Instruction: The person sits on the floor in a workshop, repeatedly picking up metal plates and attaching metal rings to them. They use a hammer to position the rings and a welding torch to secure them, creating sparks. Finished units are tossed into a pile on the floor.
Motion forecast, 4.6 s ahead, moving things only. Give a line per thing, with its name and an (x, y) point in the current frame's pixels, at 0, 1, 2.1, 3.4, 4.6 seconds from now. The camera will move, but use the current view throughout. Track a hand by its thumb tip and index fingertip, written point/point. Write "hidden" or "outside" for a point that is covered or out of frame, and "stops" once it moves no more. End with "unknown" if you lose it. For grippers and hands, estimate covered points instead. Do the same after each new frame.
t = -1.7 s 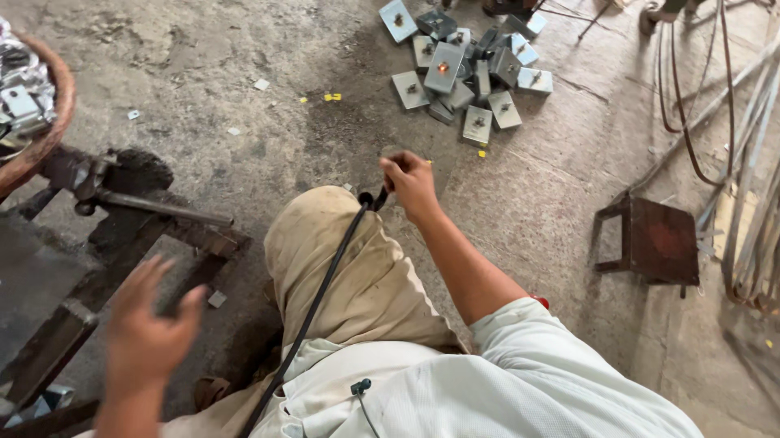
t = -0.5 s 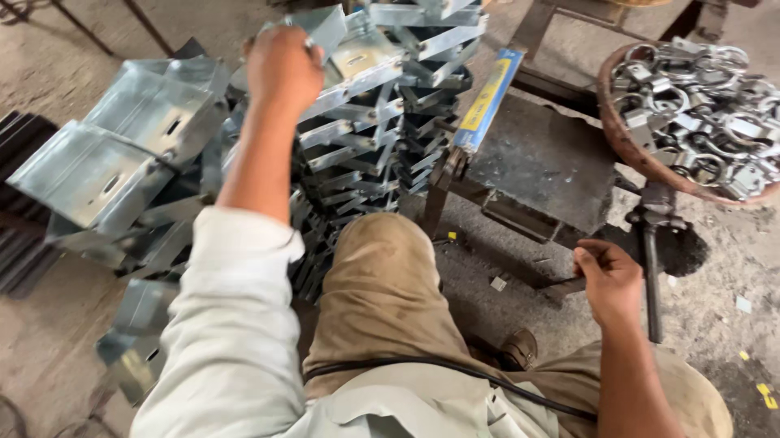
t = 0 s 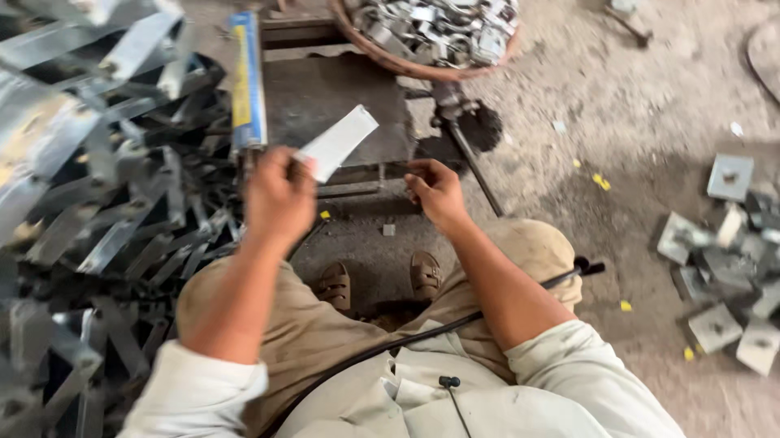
rectangular galvanized metal tray plate: (335, 144) hidden (348, 187) (355, 177) (326, 138)
metal-handled hammer: (463, 146) (463, 146) (447, 138) (446, 124) (449, 152)
left hand: (309, 165)/(303, 163) (439, 39)/(444, 25) (334, 128)/(328, 132) (329, 135)/(327, 128) (326, 132)/(319, 119)
right hand: (409, 176)/(408, 166) (412, 187)/(412, 175) (458, 173)/(465, 158) (453, 190)/(458, 203) (475, 198)/(485, 175)

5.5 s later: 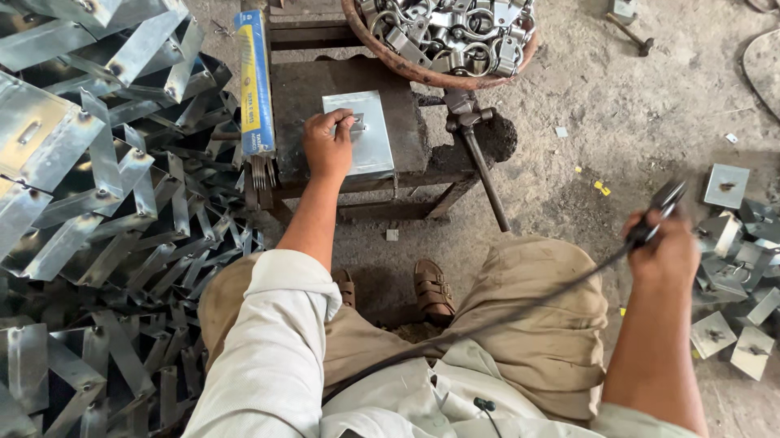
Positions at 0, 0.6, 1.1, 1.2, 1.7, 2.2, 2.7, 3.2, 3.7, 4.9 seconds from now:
black welding electrode holder with cable: (656, 213) (435, 184) (427, 182) (427, 181) (418, 176) (415, 172) (413, 169) (415, 169) (473, 138) (523, 175)
left hand: (350, 119)/(348, 113) (348, 121)/(344, 115) (350, 122)/(347, 116) (349, 121)/(346, 116) (350, 120)/(347, 115) (347, 118)/(346, 114) (344, 115)/(342, 111) (345, 115)/(344, 109) (344, 117)/(340, 112) (310, 180)/(382, 172)
right hand: (655, 218)/(670, 197) (406, 203)/(439, 172) (399, 202)/(431, 164) (399, 203)/(429, 165) (394, 201)/(427, 161) (390, 200)/(416, 163) (390, 196)/(414, 159) (388, 192)/(403, 164) (443, 164)/(487, 130) (532, 155)/(507, 153)

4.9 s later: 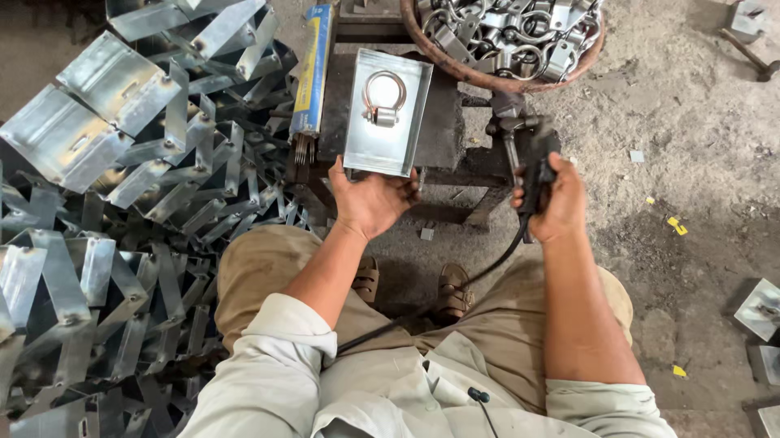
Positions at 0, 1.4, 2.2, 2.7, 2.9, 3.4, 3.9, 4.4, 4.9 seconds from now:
rectangular galvanized metal tray plate: (386, 113) (472, 138) (417, 105) (396, 118) (391, 115) (392, 117) (392, 112) (384, 113) (418, 113)
steel ring with folded tab: (384, 99) (481, 128) (440, 122) (419, 120) (414, 121) (412, 120) (410, 119) (408, 118) (388, 117)
metal-handled hammer: (511, 146) (511, 146) (511, 146) (517, 143) (507, 138) (437, 138) (434, 139) (484, 118) (543, 149)
black welding electrode holder with cable: (537, 170) (650, 297) stops
left hand: (335, 158)/(403, 158) (407, 142)/(461, 157) (409, 110)/(414, 116) (387, 97)/(386, 99) (389, 92)/(385, 93) (389, 91)/(386, 91) (385, 85)/(373, 84) (380, 86)/(377, 87) (386, 103)/(386, 100)
right hand: (559, 157)/(534, 153) (645, 216)/(658, 194) (413, 147)/(431, 124) (517, 179)/(529, 156) (499, 177)/(519, 151) (450, 183)/(456, 145) (450, 179)/(464, 145) (470, 175)/(486, 149) (524, 182)/(532, 163)

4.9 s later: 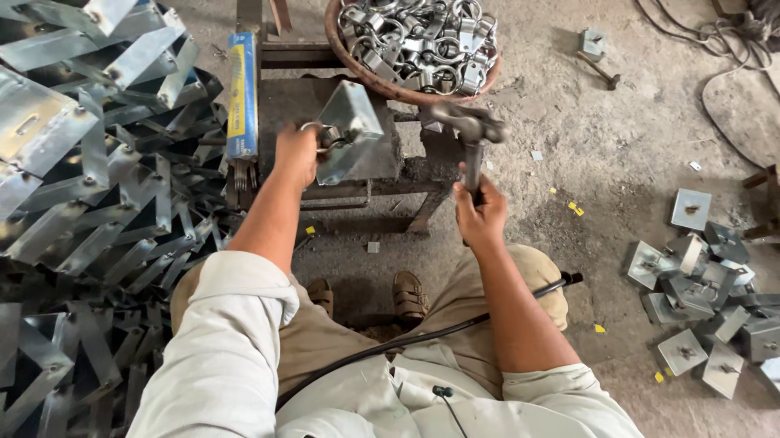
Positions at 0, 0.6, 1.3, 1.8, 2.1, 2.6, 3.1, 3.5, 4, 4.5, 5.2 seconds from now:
rectangular galvanized metal tray plate: (350, 131) (354, 141) (341, 138) (359, 144) (362, 152) (356, 143) (354, 140) (354, 137) stops
steel ring with folded tab: (321, 137) (337, 147) (336, 127) (359, 135) (365, 145) (360, 135) (357, 132) hidden hidden hidden hidden
metal-handled hammer: (472, 152) (463, 163) (442, 153) (455, 143) stops
black welding electrode holder with cable: (572, 279) (572, 279) (572, 279) (577, 275) (611, 237) (470, 149) (427, 163) (420, 164) (424, 165) (424, 165) (460, 140)
left hand: (317, 123)/(316, 121) (328, 154)/(312, 135) (325, 194)/(314, 172) (330, 178)/(314, 112) (322, 189)/(313, 128) (317, 186)/(302, 125) (319, 180)/(301, 130) (316, 178)/(300, 140) (320, 178)/(299, 125) (319, 179)/(300, 128) (344, 167)/(323, 133)
right hand: (457, 185)/(461, 168) (456, 190)/(458, 192) (459, 186)/(471, 170) (575, 262)/(564, 276) (599, 240)/(608, 227) (459, 176)/(471, 161) (406, 189)/(432, 162) (409, 190)/(426, 162) (412, 187)/(428, 163) (412, 188)/(427, 165) (465, 162)/(453, 157)

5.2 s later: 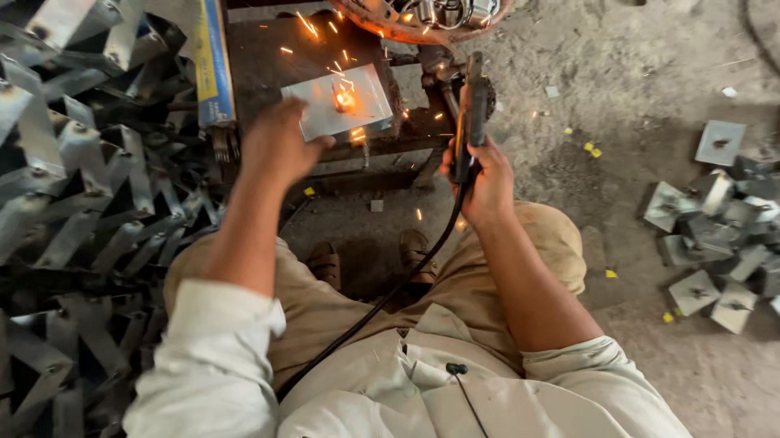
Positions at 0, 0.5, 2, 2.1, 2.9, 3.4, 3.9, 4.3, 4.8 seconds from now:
rectangular galvanized metal tray plate: (338, 102) (338, 102) (338, 102) (338, 102) (338, 102) (338, 102) (401, 149) (450, 185) outside
black welding electrode holder with cable: (470, 122) (343, 191) (341, 177) (344, 177) (398, 142) (626, 190) (560, 276) (568, 270) (586, 271)
left hand: (331, 142)/(304, 101) (399, 217)/(404, 208) (406, 222)/(412, 214) (405, 222)/(411, 214) (398, 229)/(391, 203) (329, 149)/(291, 82) unknown
right hand: (472, 139)/(457, 132) (367, 222)/(352, 184) (350, 203)/(341, 167) (353, 202)/(344, 166) (394, 174)/(406, 126) (677, 193)/(610, 180) (586, 273)/(565, 290) (609, 270)/(599, 281) (598, 259)/(593, 267)

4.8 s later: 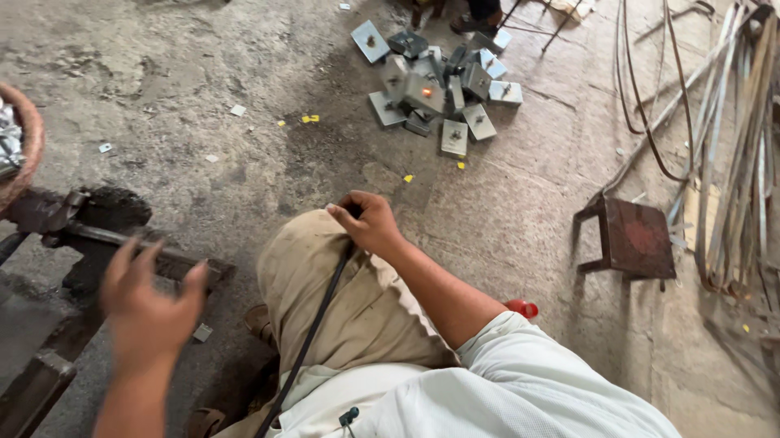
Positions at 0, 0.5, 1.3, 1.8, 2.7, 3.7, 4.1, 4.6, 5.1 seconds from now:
black welding electrode holder with cable: (351, 213) (375, 218) stops
rectangular galvanized metal tray plate: hidden hidden outside outside (23, 410) hidden hidden (45, 431) (45, 431)
left hand: (198, 276)/(159, 253) outside outside outside outside outside outside (34, 224)/outside outside
right hand: (331, 208)/(339, 213) (120, 271)/(131, 261) (146, 356)/(135, 343) (146, 353)/(137, 342) (147, 369)/(129, 356) (154, 377)/(133, 364) (152, 375)/(133, 362) (148, 375)/(128, 363) (72, 346)/(37, 290)

